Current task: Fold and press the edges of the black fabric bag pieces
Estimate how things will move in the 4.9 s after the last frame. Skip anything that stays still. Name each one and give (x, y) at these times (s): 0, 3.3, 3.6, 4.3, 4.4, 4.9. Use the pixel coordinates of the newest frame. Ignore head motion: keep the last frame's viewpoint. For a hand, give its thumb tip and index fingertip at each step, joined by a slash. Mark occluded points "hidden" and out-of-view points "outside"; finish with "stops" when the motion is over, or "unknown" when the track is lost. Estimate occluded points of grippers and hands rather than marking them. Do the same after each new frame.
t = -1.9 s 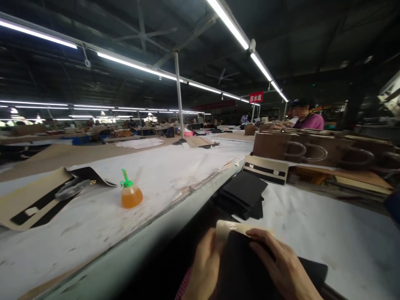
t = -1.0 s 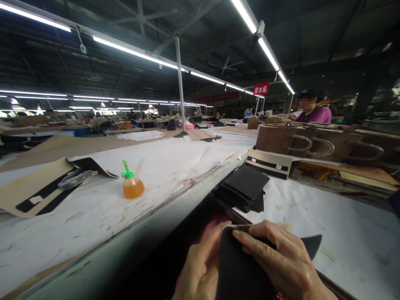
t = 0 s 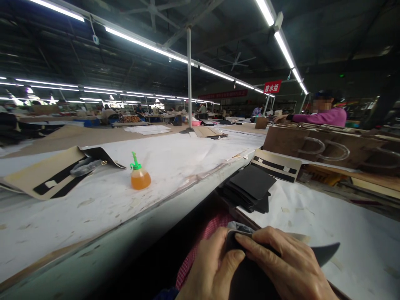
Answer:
black fabric piece: (256, 275) (246, 258) (247, 255) (249, 253) (242, 243) (256, 252)
beige bag panel with black stripes: (294, 238) (231, 238) (232, 231) (191, 237) (257, 213) (253, 217)
right hand: (255, 249)/(238, 236) (268, 224)/(258, 224) (265, 223)/(254, 228) (260, 222)/(249, 216) (267, 226)/(260, 213) (290, 219)/(288, 235)

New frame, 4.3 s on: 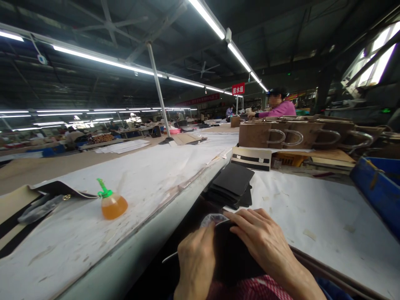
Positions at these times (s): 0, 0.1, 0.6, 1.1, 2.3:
black fabric piece: (230, 254) (222, 247) (233, 252) (241, 252) (257, 258)
beige bag panel with black stripes: (171, 257) (232, 212) (227, 218) (232, 220) (247, 222)
left hand: (208, 229)/(216, 221) (200, 227)/(207, 220) (196, 242)/(204, 235) (215, 236)/(224, 222) (237, 231)/(250, 222)
right hand: (235, 220)/(227, 217) (241, 222)/(234, 212) (255, 211)/(259, 226) (258, 214)/(261, 229) (261, 223)/(267, 238)

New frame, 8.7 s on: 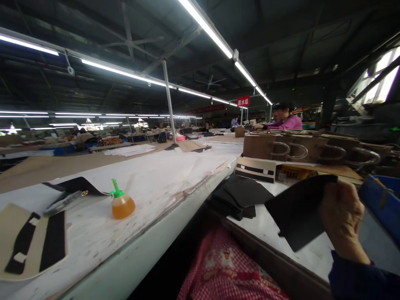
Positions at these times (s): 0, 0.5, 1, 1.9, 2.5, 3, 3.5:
black fabric piece: (300, 210) (249, 266) (236, 271) (231, 277) (232, 277) (232, 277) (235, 281)
beige bag panel with black stripes: hidden hidden (220, 233) (224, 238) (222, 239) (216, 239) (220, 243)
right hand: (324, 181)/(318, 180) (245, 236)/(237, 232) (242, 251)/(227, 242) (238, 250)/(221, 241) (237, 250)/(221, 241) (236, 252)/(220, 241) (234, 259)/(215, 244)

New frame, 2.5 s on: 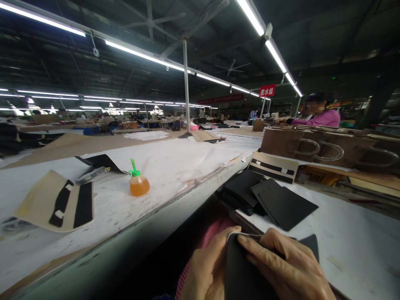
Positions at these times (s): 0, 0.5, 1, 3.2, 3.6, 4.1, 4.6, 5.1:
black fabric piece: (247, 273) (248, 274) (250, 278) (255, 272) (247, 269) (250, 271) (248, 274) (244, 257)
beige bag panel with black stripes: (238, 233) (232, 233) (235, 237) (233, 241) (293, 231) (240, 237) (239, 237) (255, 222)
right hand: (254, 248)/(238, 236) (253, 250)/(236, 235) (250, 256)/(231, 237) (255, 225)/(247, 232) (248, 231)/(236, 232) (257, 231)/(249, 227) (258, 232)/(249, 235) (277, 239)/(274, 229)

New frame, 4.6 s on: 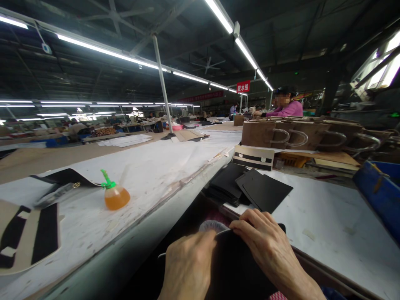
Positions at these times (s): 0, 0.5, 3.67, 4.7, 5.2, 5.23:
black fabric piece: (233, 267) (229, 251) (215, 254) (220, 249) (247, 243) (261, 243)
beige bag panel with black stripes: (223, 232) (237, 215) (199, 238) (209, 224) (241, 223) (252, 219)
left hand: (208, 239)/(219, 238) (203, 228)/(211, 227) (193, 197)/(218, 233) unknown
right hand: (237, 224)/(231, 228) (255, 227)/(252, 218) (223, 216)/(221, 223) (214, 232)/(213, 227) (299, 233)/(291, 237) (313, 229)/(304, 235)

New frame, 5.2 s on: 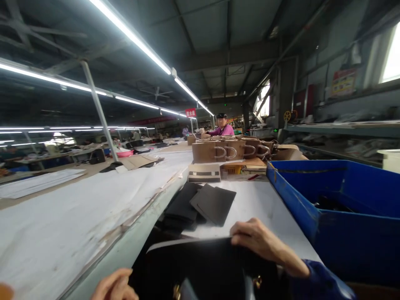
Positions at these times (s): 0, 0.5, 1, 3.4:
right hand: (233, 232)/(235, 237) (243, 193)/(243, 194) (218, 217)/(221, 216) unknown

